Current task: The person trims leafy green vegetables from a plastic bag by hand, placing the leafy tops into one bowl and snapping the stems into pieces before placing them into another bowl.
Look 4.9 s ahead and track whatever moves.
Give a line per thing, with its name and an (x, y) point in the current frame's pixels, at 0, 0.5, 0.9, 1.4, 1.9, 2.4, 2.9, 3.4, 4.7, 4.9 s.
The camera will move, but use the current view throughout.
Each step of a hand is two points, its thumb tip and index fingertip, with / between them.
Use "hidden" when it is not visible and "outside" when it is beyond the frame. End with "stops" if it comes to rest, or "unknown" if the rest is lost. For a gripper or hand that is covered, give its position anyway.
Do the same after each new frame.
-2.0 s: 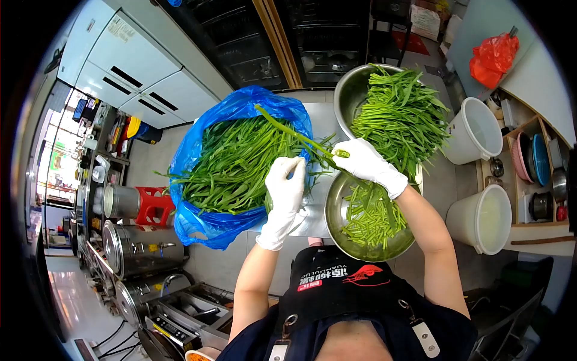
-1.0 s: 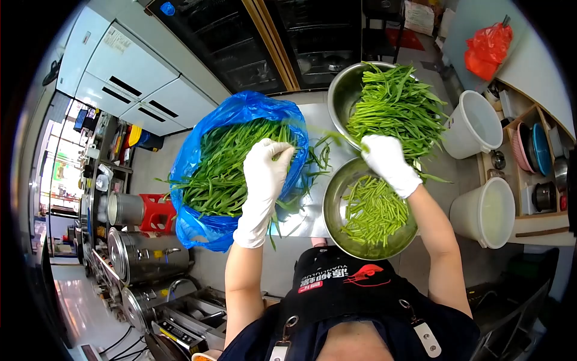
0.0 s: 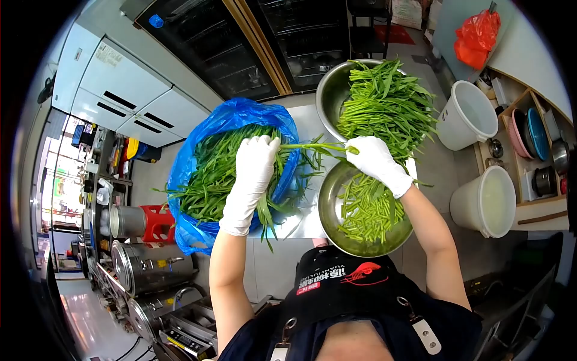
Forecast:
bunch of leafy green tops: (377, 176) (377, 164) (362, 157) (389, 164) (400, 179) (375, 189) (313, 181) (331, 175) (368, 171) (366, 172)
leafy green stalk: (316, 146) (308, 156) (304, 165) (340, 196) hidden hidden hidden hidden hidden hidden
leafy green stalk: hidden hidden hidden hidden hidden (251, 146) (279, 150) (225, 127) (239, 148) (240, 152)
left hand: (272, 150)/(276, 144) (280, 164)/(280, 164) (301, 163)/(303, 174) (336, 202)/(336, 194) (245, 148)/(245, 149) (236, 151)/(236, 155) (268, 163)/(256, 150) (203, 87)/(211, 91) (157, 166)/(165, 159) (160, 166)/(170, 158)
right hand: (348, 154)/(350, 153) (375, 120)/(374, 123) (311, 171)/(309, 164) (397, 120)/(391, 119) (417, 132)/(410, 135) (362, 147)/(362, 148) (286, 137)/(287, 141) (308, 138)/(308, 138) (326, 136)/(327, 134) (321, 142)/(321, 139)

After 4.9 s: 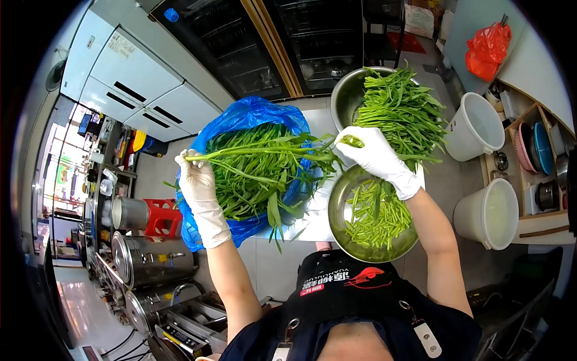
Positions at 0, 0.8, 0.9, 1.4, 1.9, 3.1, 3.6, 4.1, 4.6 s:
bunch of leafy green tops: (380, 179) (365, 189) (371, 184) (371, 175) (378, 164) (387, 161) (385, 180) (429, 166) (388, 195)
leafy green stalk: (257, 151) (271, 155) (275, 153) (302, 155) (290, 162) (311, 163) (318, 182) hidden hidden
left hand: (173, 160)/(183, 153) (198, 161)/(207, 155) (211, 158)/(213, 147) (258, 178)/(258, 171) (261, 179)/(260, 170) (288, 179)/(290, 175) (315, 185)/(321, 184) (323, 184)/(318, 182) (298, 168)/(299, 164)
right hand: (339, 146)/(338, 143) (324, 162)/(323, 155) (332, 159)/(331, 152) (353, 139)/(352, 140) (322, 159)/(322, 155) (340, 143)/(338, 138) (325, 186)/(323, 176) (453, 137)/(446, 134) (391, 155)/(388, 151)

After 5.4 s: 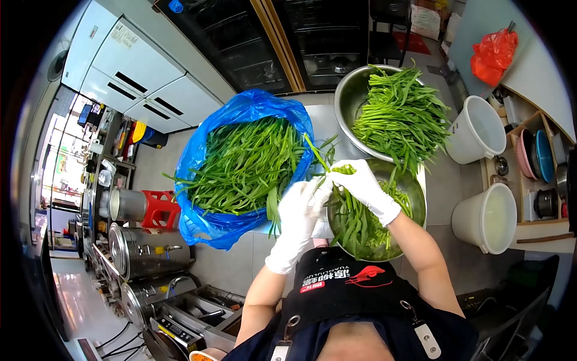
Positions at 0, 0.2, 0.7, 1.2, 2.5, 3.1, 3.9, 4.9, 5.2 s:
bunch of leafy green tops: (355, 208) (368, 207) (380, 203) (389, 186) (389, 172) (412, 191) (395, 204) (348, 197) (369, 205)
leafy green stalk: (321, 161) (322, 166) (327, 174) (331, 175) (331, 184) hidden hidden hidden hidden
leafy green stalk: hidden hidden hidden hidden hidden hidden (251, 181) (334, 139) (333, 149)
left hand: (321, 192)/(316, 181) (292, 166)/(298, 152) (309, 175)/(312, 165) (315, 182)/(314, 177) (333, 185)/(335, 190) (317, 176)/(313, 174) (250, 188)/(243, 191) (321, 186)/(316, 178) (308, 156)/(303, 147)
right hand: (330, 175)/(329, 176) (336, 181)/(337, 184) (347, 183)/(346, 180) (348, 180)/(348, 173) (338, 189)/(340, 187) (414, 156)/(411, 159) (382, 174)/(381, 175) (327, 153)/(328, 159) (334, 172)/(340, 178)

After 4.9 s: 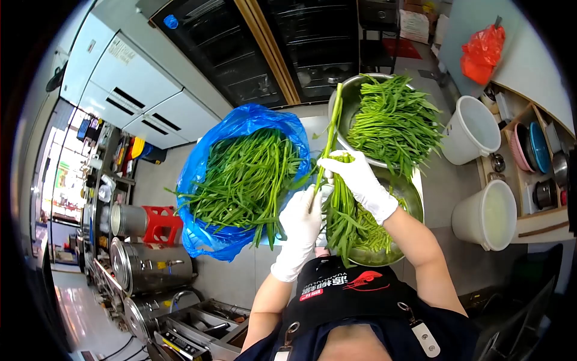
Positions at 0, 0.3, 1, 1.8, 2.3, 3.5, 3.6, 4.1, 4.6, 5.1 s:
bunch of leafy green tops: (344, 203) (365, 210) (373, 223) (396, 187) (388, 178) (375, 211) (376, 212) (377, 212) (377, 215) (381, 196)
leafy green stalk: (328, 149) (327, 158) (316, 172) (314, 181) (315, 186) (327, 168) (329, 169) (328, 172) (327, 173) (323, 186)
left hand: (318, 194)/(313, 187) (304, 166)/(299, 158) (290, 172)/(291, 171) (286, 188)/(284, 177) (291, 189)/(291, 184) (289, 183)/(295, 179) (293, 185)/(297, 181) (291, 181)/(294, 178) (294, 177)/(294, 172) (309, 185)/(308, 180)
right hand: (321, 162)/(323, 168) (330, 180)/(336, 186) (337, 196)/(342, 195) (346, 188)/(348, 187) (341, 186)/(342, 178) (340, 183)/(345, 179) (341, 183)/(345, 179) (342, 186)/(346, 183) (339, 190)/(344, 186) (336, 191)/(339, 188)

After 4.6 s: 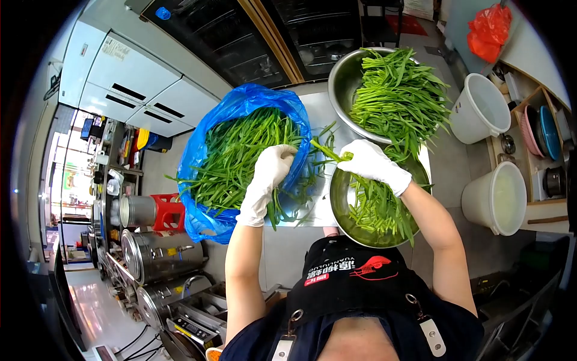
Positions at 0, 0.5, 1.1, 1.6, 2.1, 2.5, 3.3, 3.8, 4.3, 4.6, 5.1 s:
bunch of leafy green tops: (380, 194) (385, 175) (377, 163) (382, 176) (394, 190) (383, 185) (382, 193) (364, 172) (375, 171) (383, 175) (383, 181)
leafy green stalk: (326, 151) (322, 164) (317, 169) (323, 177) (322, 166) (310, 166) (309, 172) (317, 196) (304, 183) (302, 177) (305, 173)
left hand: (293, 156)/(293, 151) (308, 164)/(307, 159) (314, 172)/(314, 167) (295, 174)/(299, 167) (281, 166)/(282, 161) (279, 170)/(281, 161) (273, 175)/(277, 165) (287, 201)/(287, 194) (271, 188)/(272, 181) (264, 182)/(266, 175) (275, 180)/(275, 172)
right hand: (340, 168)/(346, 164) (336, 169)/(340, 166) (319, 174)/(323, 169) (361, 138)/(359, 142) (363, 167)/(363, 165) (339, 173)/(337, 168) (347, 171)/(343, 167) (336, 137)/(339, 136) (344, 136)/(344, 137) (342, 173)/(341, 169) (340, 179)/(340, 174)

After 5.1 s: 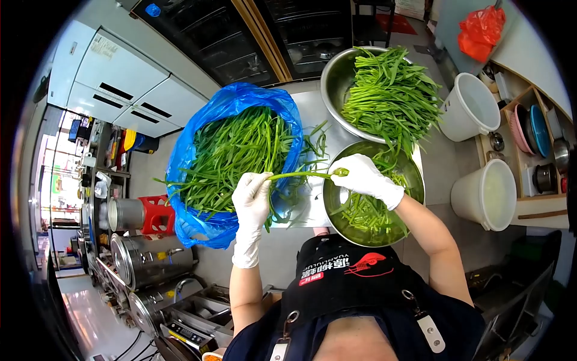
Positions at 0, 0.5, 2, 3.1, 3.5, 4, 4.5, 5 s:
bunch of leafy green tops: (379, 180) (376, 176) (395, 79) (384, 80) stops
leafy green stalk: (299, 174) (315, 166) (354, 198) hidden hidden hidden hidden hidden
leafy green stalk: hidden hidden hidden (269, 161) (267, 153) (258, 167) (272, 185) (285, 190)
left hand: (270, 181)/(269, 174) (286, 178)/(287, 174) (360, 204)/(362, 202) (265, 174)/(261, 176) (259, 178)/(257, 174) (222, 171)/(217, 162) (243, 169)/(244, 167) (261, 171)/(263, 169)
right hand: (336, 179)/(335, 174) (354, 140)/(352, 141) (357, 81)/(358, 78) (316, 171)/(314, 169) (274, 160)/(275, 169) (272, 182)/(279, 178) (272, 177)/(271, 164) (272, 172)/(273, 170)

